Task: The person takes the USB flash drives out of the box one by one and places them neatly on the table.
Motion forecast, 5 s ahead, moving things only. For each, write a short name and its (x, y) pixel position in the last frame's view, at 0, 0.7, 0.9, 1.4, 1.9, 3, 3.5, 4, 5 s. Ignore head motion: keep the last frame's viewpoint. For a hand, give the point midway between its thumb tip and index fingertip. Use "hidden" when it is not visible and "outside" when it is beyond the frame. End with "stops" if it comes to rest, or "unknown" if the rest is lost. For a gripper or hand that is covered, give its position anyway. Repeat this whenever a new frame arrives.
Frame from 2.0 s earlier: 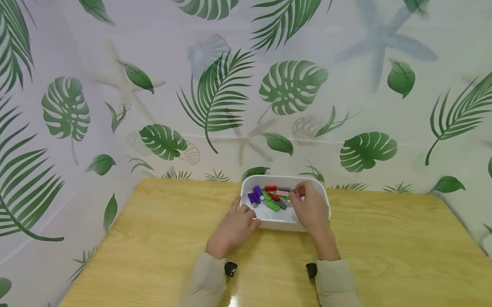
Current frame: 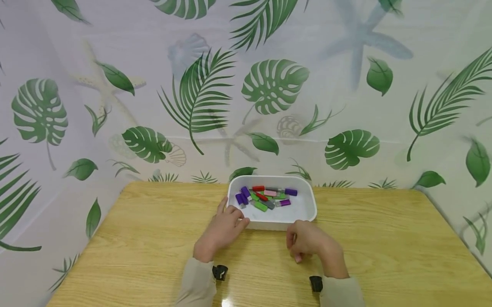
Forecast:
right hand: (294, 242) (298, 243) (298, 242) (299, 238) (300, 225) (297, 211) (292, 197) (283, 199) (288, 201)

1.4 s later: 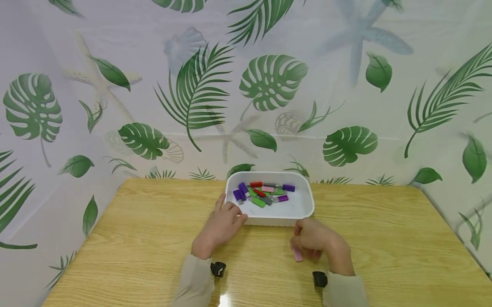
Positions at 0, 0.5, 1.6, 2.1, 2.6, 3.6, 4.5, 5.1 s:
right hand: (297, 234) (298, 222) (295, 208) (290, 194) (281, 196) (286, 198) (285, 197) (287, 201)

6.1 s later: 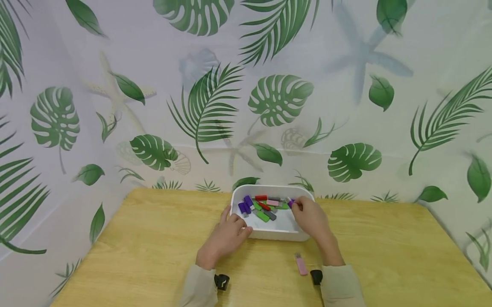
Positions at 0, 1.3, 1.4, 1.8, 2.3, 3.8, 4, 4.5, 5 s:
magenta-purple USB flash drive: (291, 202) (296, 213) (295, 218) (291, 236) hidden (290, 260) stops
right hand: (298, 201) (301, 206) (301, 209) (297, 227) (291, 245) (296, 254) (295, 253) stops

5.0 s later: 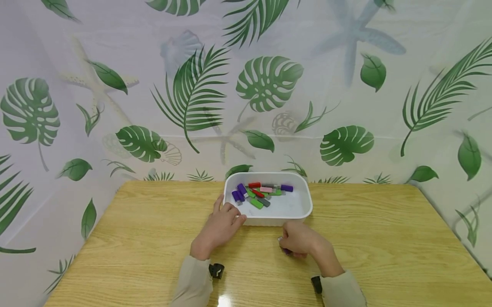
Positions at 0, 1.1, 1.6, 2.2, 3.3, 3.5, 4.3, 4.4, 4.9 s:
left hand: (250, 212) (251, 212) (251, 212) (249, 202) (247, 205) stops
right hand: (288, 236) (290, 234) (285, 233) (284, 198) (281, 193) (281, 194) (273, 190) stops

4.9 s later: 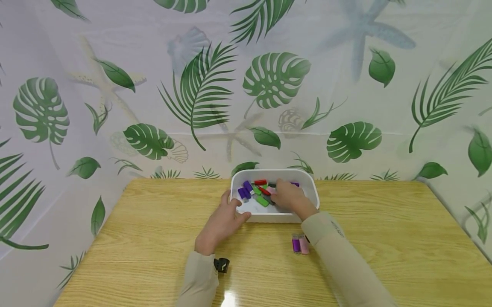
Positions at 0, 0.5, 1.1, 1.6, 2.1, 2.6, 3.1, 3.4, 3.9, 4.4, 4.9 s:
pink USB flash drive: (272, 190) (274, 192) (274, 190) (283, 192) (286, 198) (282, 216) (281, 248) (281, 248) (283, 251) stops
right hand: (280, 190) (281, 193) (280, 187) (289, 188) (291, 189) (284, 206) (281, 237) stops

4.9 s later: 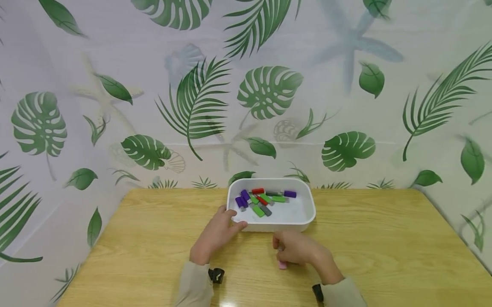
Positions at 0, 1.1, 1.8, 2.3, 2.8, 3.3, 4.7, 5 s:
right hand: (281, 245) (282, 221) (283, 206) (279, 208) (278, 212) (277, 209) (268, 212) (266, 211)

